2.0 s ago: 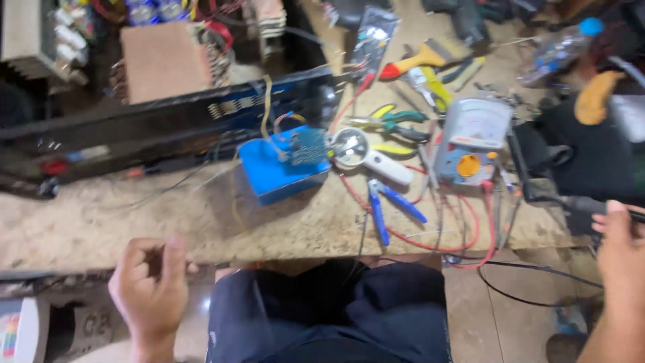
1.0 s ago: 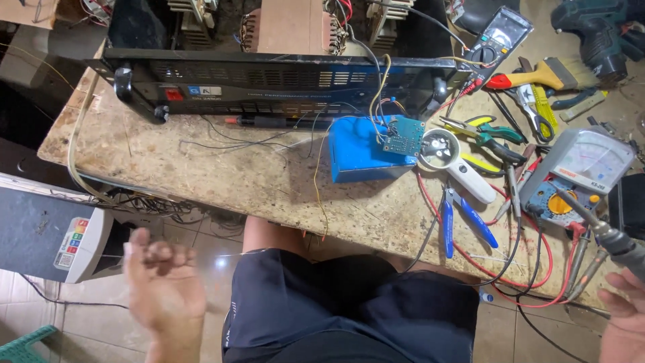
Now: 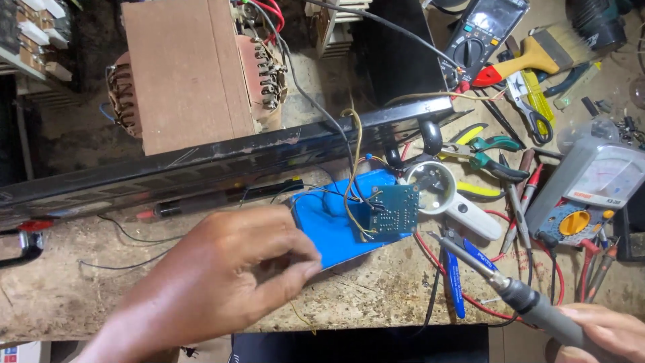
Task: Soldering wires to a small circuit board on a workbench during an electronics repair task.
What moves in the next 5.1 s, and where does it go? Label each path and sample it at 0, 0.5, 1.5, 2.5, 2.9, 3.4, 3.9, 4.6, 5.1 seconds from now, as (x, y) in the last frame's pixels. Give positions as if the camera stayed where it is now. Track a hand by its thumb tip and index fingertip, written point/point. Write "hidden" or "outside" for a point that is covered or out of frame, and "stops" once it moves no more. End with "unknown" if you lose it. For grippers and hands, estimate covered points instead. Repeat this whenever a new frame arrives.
grey-handled soldering iron: (518, 295) (483, 294) (452, 283) (448, 278) (456, 281) (448, 275) (446, 275) (501, 286) (471, 291)
short piece of solder wire: (324, 264) (338, 233) (356, 220) (357, 218) (359, 216) (357, 217) (358, 217) hidden hidden
left hand: (317, 267)/(318, 264) (328, 234)/(315, 239) (340, 224)/(330, 233) (342, 225)/(331, 233) (341, 220)/(329, 234) (344, 223)/(332, 231) (346, 225)/(334, 231) (307, 253)/(310, 251) (345, 270)/(343, 256)
right hand: (590, 354)/(579, 318) (527, 358)/(544, 311) (495, 335)/(507, 304) (493, 336)/(503, 301) (497, 337)/(513, 304) (492, 332)/(502, 296) (489, 332)/(499, 295) (539, 349)/(567, 312) (548, 322)/(510, 315)

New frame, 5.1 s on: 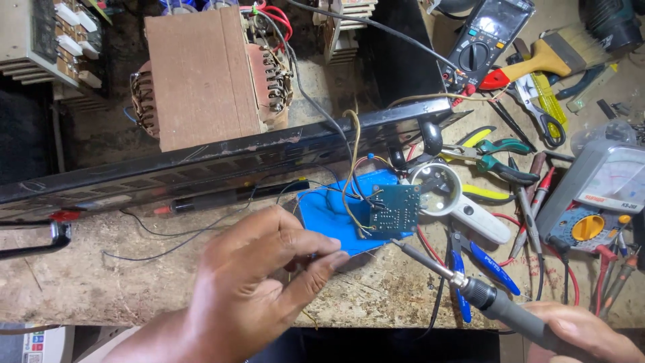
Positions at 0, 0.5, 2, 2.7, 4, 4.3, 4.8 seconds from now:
grey-handled soldering iron: (480, 294) (468, 257) (449, 242) (448, 241) (452, 238) (452, 239) (461, 241)
short piece of solder wire: hidden (352, 258) (354, 247) (353, 246) (359, 246) (359, 244) (359, 250)
left hand: (339, 259)/(338, 246) (340, 266)/(324, 268) (343, 257)/(334, 255) (342, 257)/(335, 256) (353, 258)/(344, 257) (356, 256)/(345, 254) (349, 261)/(340, 257)
right hand: (560, 328)/(520, 320) (531, 261)/(507, 241) (502, 250)/(487, 232) (501, 251)/(487, 231) (505, 249)/(483, 231) (505, 249)/(484, 231) (511, 251)/(490, 231)

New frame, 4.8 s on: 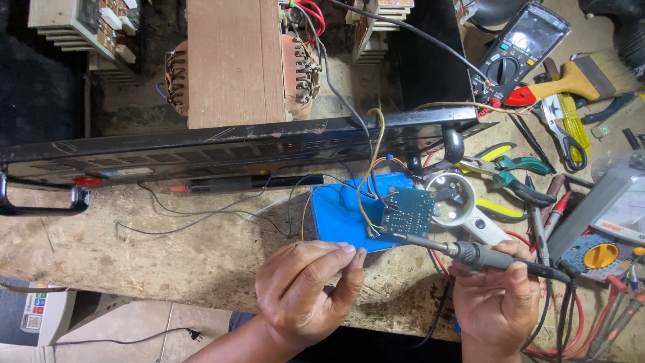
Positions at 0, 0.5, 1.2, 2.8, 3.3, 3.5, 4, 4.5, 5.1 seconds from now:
grey-handled soldering iron: (469, 253) (458, 253) (491, 259) outside outside (612, 347) (543, 330) (468, 300) (460, 304)
tan cable with stripped ends: (375, 159) (375, 159) (375, 159) (375, 159) (370, 151) (371, 147) (368, 149) stops
left hand: (359, 255)/(351, 250) (362, 252)/(354, 250) (310, 247)/(299, 246) (378, 215)/(379, 212) (366, 214)/(373, 207) (371, 216)/(373, 210) (370, 218)/(370, 213) stops
right hand: (520, 268)/(500, 246) (509, 267)/(493, 247) (549, 282)/(531, 258) outside unknown

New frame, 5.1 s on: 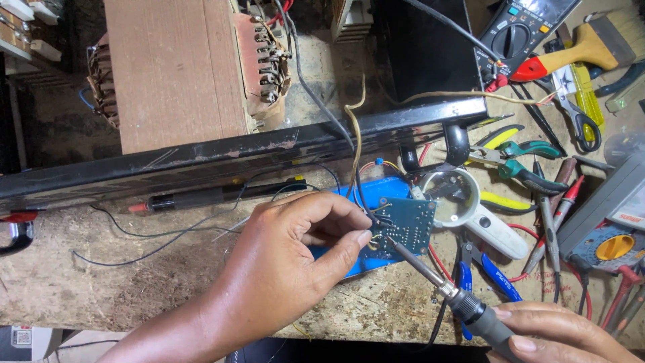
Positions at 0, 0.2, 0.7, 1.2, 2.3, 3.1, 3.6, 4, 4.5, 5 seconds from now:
grey-handled soldering iron: (466, 306) (465, 303) (463, 299) (463, 299) (587, 245) (524, 236) (574, 178) (570, 173) (557, 198) (518, 224)
small green circuit board: (405, 226) (406, 225) (406, 225) (406, 225) (402, 226) (403, 234) (426, 244) (427, 240) (401, 231) (388, 238)
tan cable with stripped ends: (357, 159) (357, 160) (357, 159) (357, 161) (355, 159) (356, 162) (362, 151) (363, 149) (351, 164) (344, 165)
left hand: (364, 237)/(365, 231) (364, 237)/(365, 232) (365, 235)/(364, 230) (363, 236)/(363, 233) (362, 236)/(364, 236) (373, 244)/(370, 235) (394, 227)/(384, 230) (401, 222)/(387, 220) (372, 238)/(368, 236) (351, 242)/(350, 239)
right hand: outside/(503, 332) outside/(503, 329) outside/(505, 326) outside/(505, 323) (470, 279)/(530, 306) (432, 274)/(483, 298) (467, 254)/(541, 265) (472, 253)/(546, 251) (446, 266)/(533, 286) (405, 276)/(476, 289)

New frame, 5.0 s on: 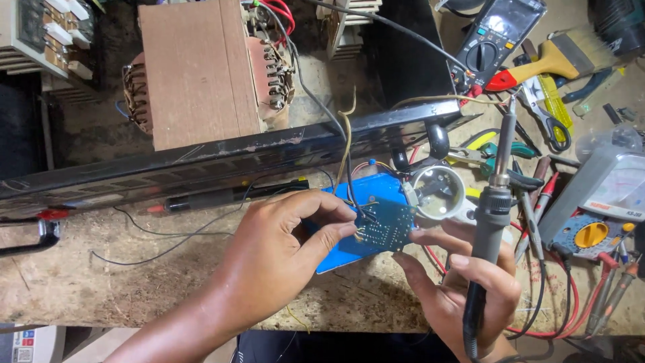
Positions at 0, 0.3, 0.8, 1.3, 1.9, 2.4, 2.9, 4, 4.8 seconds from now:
grey-handled soldering iron: (495, 205) (491, 208) (492, 208) (493, 203) (434, 201) (487, 227) (541, 277) (434, 284) (436, 282)
right hand: (402, 261)/(463, 262) (401, 257)/(456, 262) (403, 253)/(456, 262) (403, 253)/(457, 264) (366, 243)/(394, 256) (402, 265)/(443, 283) (579, 302)/(543, 305) (462, 342)/(462, 304) (476, 350)/(466, 305)

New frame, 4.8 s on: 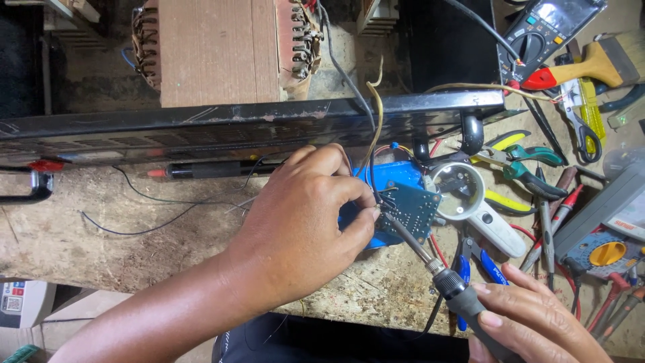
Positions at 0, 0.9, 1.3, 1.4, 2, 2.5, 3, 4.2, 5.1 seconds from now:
grey-handled soldering iron: (450, 282) (470, 295) (616, 288) (595, 262) (530, 211) (522, 211) (516, 190) (517, 191) (553, 227)
small green circuit board: (410, 212) (409, 211) (408, 214) (407, 214) (409, 215) (412, 217) (431, 213) (423, 219) (421, 214)
tan cable with stripped ends: (377, 134) (377, 133) (377, 135) (376, 134) (378, 135) (379, 138) (391, 132) (383, 129) (381, 129)
left hand: (368, 211)/(368, 219) (367, 210)/(367, 218) (368, 211)/(368, 218) (370, 212)/(369, 217) (369, 214)/(369, 217) (363, 224)/(373, 205) (374, 206)/(395, 197) (400, 218)/(405, 214) (394, 206)/(405, 209)
right hand: (484, 356)/(481, 310) outside/(507, 316) (551, 321)/(544, 287) (532, 310)/(540, 272) (415, 256)/(481, 259) (412, 255)/(480, 260) (411, 260)/(480, 239) (408, 249)/(486, 241) (511, 292)/(542, 266)

